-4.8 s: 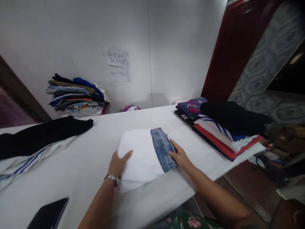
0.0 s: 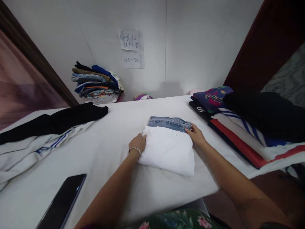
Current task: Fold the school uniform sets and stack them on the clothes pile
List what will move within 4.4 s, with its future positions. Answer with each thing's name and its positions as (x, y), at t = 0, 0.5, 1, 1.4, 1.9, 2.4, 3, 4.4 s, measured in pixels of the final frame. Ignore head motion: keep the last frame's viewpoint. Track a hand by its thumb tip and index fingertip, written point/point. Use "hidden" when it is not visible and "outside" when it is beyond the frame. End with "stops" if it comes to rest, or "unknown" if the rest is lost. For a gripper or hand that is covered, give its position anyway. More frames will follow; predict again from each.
white top with blue denim hem: (168, 144) (168, 144) (167, 144) (169, 144) (169, 145) (169, 144) (169, 144) (171, 155)
left hand: (145, 136)/(143, 139) (145, 136)/(143, 139) (145, 135)/(143, 139) (145, 135)/(143, 139) (145, 136)/(144, 139) (145, 135)/(143, 139) (144, 136)/(143, 138) (149, 163)/(155, 154)
right hand: (186, 129)/(186, 124) (184, 120)/(186, 124) (188, 123)/(189, 125) (187, 120)/(187, 120) (186, 120)/(188, 123) (167, 128)/(166, 122) (172, 122)/(174, 120) unknown

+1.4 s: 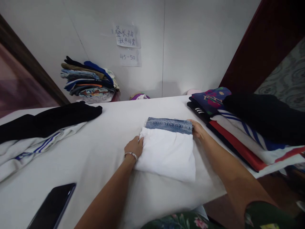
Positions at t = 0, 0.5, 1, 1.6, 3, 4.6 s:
white top with blue denim hem: (167, 147) (168, 148) (168, 147) (168, 146) (171, 161) (152, 149)
left hand: (142, 138)/(140, 142) (142, 138)/(141, 142) (142, 138)/(140, 142) (141, 139)/(140, 141) (148, 171)/(154, 160) (130, 137)/(131, 140)
right hand: (186, 121)/(186, 122) (185, 122)/(188, 125) (166, 130)/(164, 124) (171, 124)/(173, 121) unknown

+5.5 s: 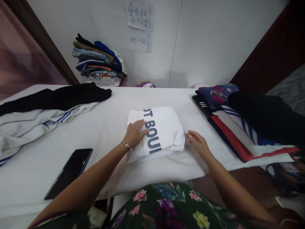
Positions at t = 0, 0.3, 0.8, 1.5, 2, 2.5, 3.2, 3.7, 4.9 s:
white top with blue denim hem: (155, 132) (155, 131) (155, 131) (152, 131) (152, 131) (152, 132) (152, 135) (150, 136) (163, 139)
left hand: (148, 130)/(148, 124) (157, 148)/(162, 140) (151, 142)/(157, 137) (152, 148)/(158, 144) (150, 151)/(158, 146) (154, 152)/(156, 143) (134, 130)/(129, 125) (134, 130)/(137, 132) (155, 147)/(159, 147)
right hand: (189, 136)/(187, 131) (179, 149)/(182, 135) (183, 146)/(182, 133) (175, 138)/(182, 125) (180, 138)/(186, 124) (183, 140)/(180, 131) (176, 136)/(180, 128) (175, 135)/(170, 131) (187, 113)/(185, 112)

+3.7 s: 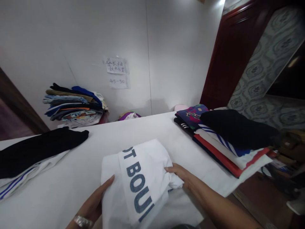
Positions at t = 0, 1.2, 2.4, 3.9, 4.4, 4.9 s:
white top with blue denim hem: (138, 181) (154, 180) (153, 181) (158, 154) (205, 91) (199, 109)
left hand: (117, 178)/(122, 178) (144, 198)/(150, 195) (130, 182)/(135, 178) (134, 180)/(141, 184) (143, 188)/(144, 188) (143, 191)/(144, 192)
right hand: (165, 170)/(159, 166) (173, 139)/(171, 139) (179, 169)/(171, 170) (175, 148)/(163, 153) (208, 93)/(202, 95) (200, 107)/(205, 104)

